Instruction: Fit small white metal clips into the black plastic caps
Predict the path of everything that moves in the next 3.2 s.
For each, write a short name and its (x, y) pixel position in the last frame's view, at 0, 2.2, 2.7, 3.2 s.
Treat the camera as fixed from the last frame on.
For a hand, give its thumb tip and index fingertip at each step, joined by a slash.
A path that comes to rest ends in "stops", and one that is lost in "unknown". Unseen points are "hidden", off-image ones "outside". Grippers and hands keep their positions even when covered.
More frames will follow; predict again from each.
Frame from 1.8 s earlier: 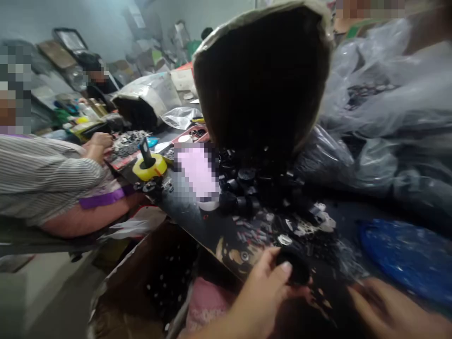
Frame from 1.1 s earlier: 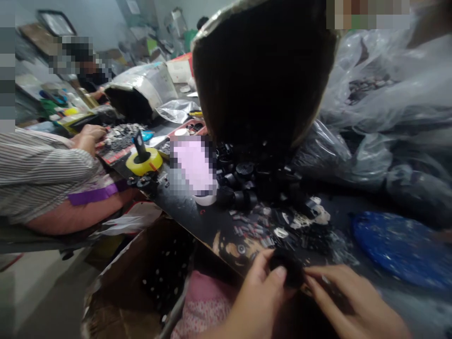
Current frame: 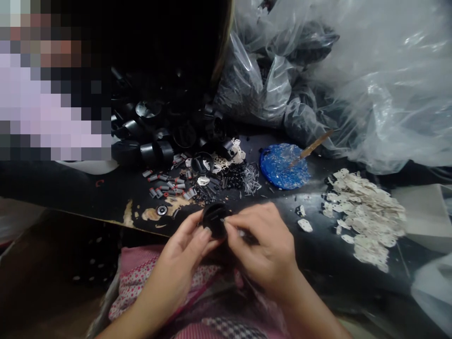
black plastic cap: (215, 219) (200, 216) (200, 211) (209, 216)
left hand: (210, 224)/(211, 210) (190, 218)/(203, 207) (196, 215)/(197, 204) (208, 224)/(209, 216)

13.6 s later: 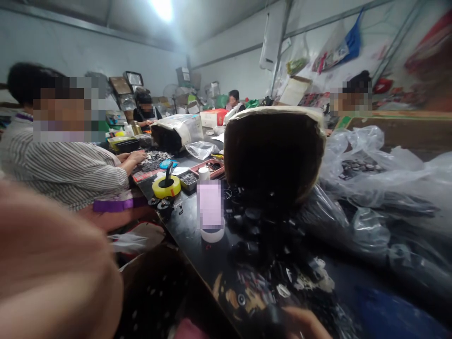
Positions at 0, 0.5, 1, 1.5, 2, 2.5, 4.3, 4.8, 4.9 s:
black plastic cap: hidden hidden (275, 317) (254, 299) (259, 286) (254, 289) (268, 289) (276, 302) (282, 310)

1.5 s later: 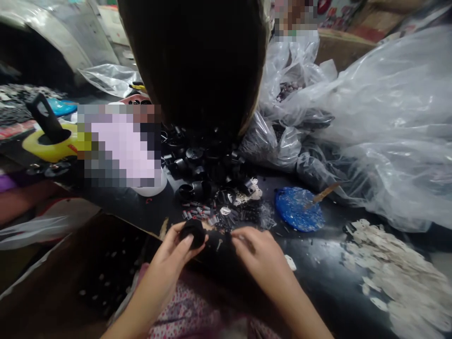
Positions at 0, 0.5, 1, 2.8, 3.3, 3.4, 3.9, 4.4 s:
black plastic cap: (193, 234) (198, 222) (193, 226) (206, 221) (212, 228) (217, 232) (220, 238) (235, 229)
left hand: (191, 234)/(195, 227) (197, 218)/(201, 211) (193, 223)/(195, 218) (204, 220)/(206, 212) (210, 228)/(211, 219) (212, 232)/(214, 224) (217, 238)/(218, 227) (238, 224)/(234, 218)
right hand: (235, 240)/(230, 235) (238, 233)/(231, 226) (228, 221)/(225, 224) (236, 230)/(232, 230) unknown

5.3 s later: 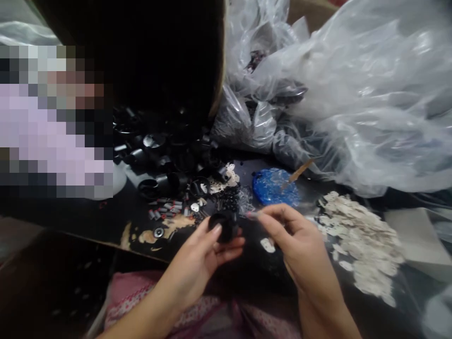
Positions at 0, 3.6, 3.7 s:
black plastic cap: (223, 226) (175, 245) (183, 246)
left hand: (221, 224)/(226, 218) (174, 237)/(184, 229) (175, 238)/(185, 229)

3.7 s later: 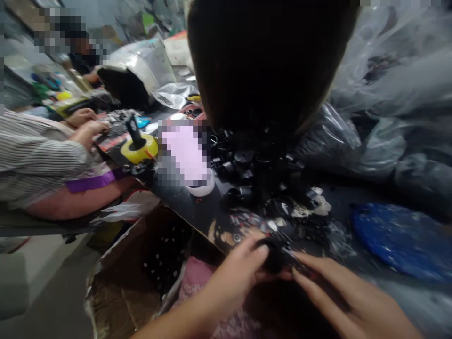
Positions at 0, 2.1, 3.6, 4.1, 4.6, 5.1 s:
black plastic cap: (273, 255) (290, 261) (306, 262) (301, 265) (292, 254) (282, 240)
small white metal clip: hidden hidden (327, 274) (322, 266) (317, 258) (313, 251)
left hand: (266, 244)/(272, 240) (286, 256)/(284, 242) (296, 264)/(297, 249) (301, 267)/(300, 252) (284, 252)/(281, 236) (280, 242)/(279, 228)
right hand: (299, 273)/(285, 258) (310, 273)/(309, 275) (340, 289)/(333, 279) unknown

